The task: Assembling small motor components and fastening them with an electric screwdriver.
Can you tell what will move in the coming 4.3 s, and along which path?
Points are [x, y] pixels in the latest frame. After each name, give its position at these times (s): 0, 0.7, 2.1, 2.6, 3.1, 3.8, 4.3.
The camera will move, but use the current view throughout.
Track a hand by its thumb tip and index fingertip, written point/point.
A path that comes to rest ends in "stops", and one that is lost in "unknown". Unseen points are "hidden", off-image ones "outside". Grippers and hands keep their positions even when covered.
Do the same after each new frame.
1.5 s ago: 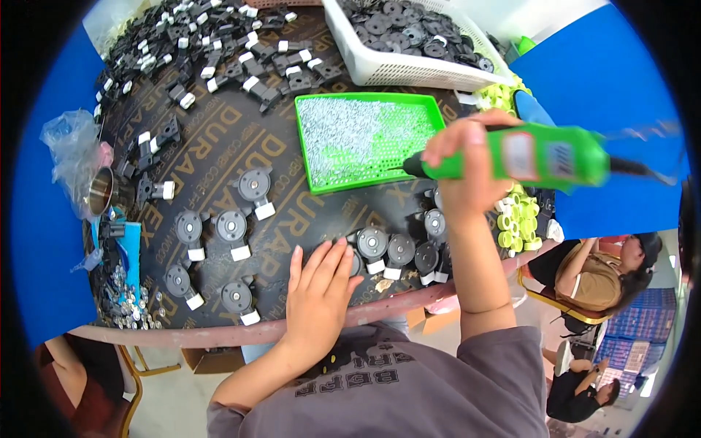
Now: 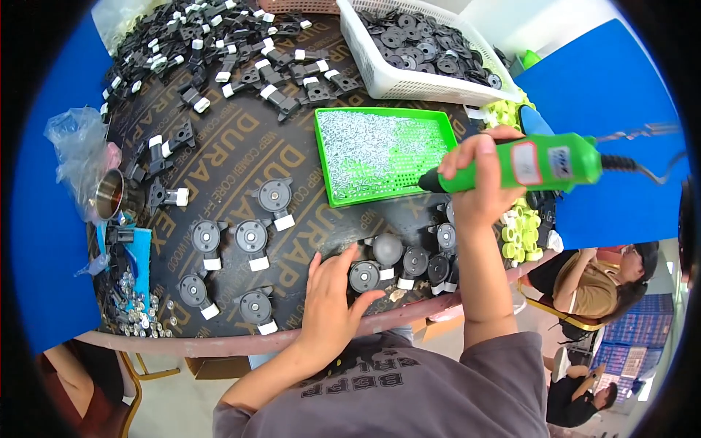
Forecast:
green electric screwdriver: [517, 164] [510, 179] [476, 311] [506, 146] [502, 149] [483, 342] [487, 328]
round black motor component with white tab: [365, 276] [360, 276] [359, 272] [363, 263] [365, 262] [357, 268] hidden
left hand: [380, 293]/[354, 245] [374, 290]/[352, 245] [367, 288]/[357, 257] [368, 282]/[348, 250] stops
right hand: [481, 140]/[487, 131] [477, 153]/[488, 138] [389, 296]/[402, 275] [474, 121]/[481, 115] [463, 124]/[473, 116] [435, 343]/[459, 306] [430, 323]/[460, 292]

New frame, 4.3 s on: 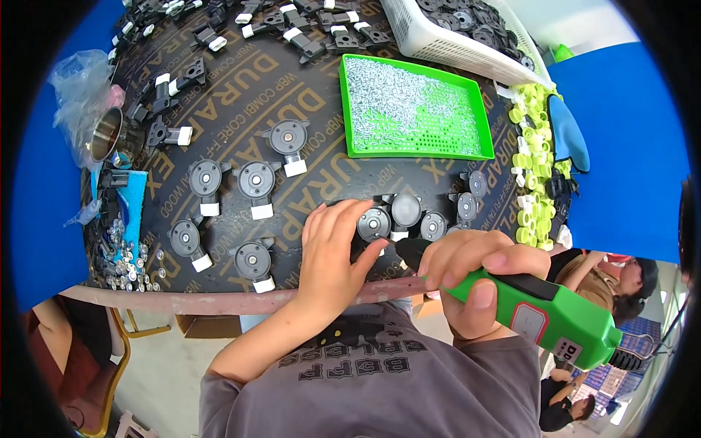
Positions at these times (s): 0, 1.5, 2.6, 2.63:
green electric screwdriver: [520, 307] [528, 121] [528, 273] [528, 271]
round black motor component with white tab: [288, 137] [311, 169] [376, 225] [376, 225]
right hand: [456, 294]/[496, 261] [494, 92]/[506, 88] [447, 227]/[469, 207] [447, 227]/[469, 207]

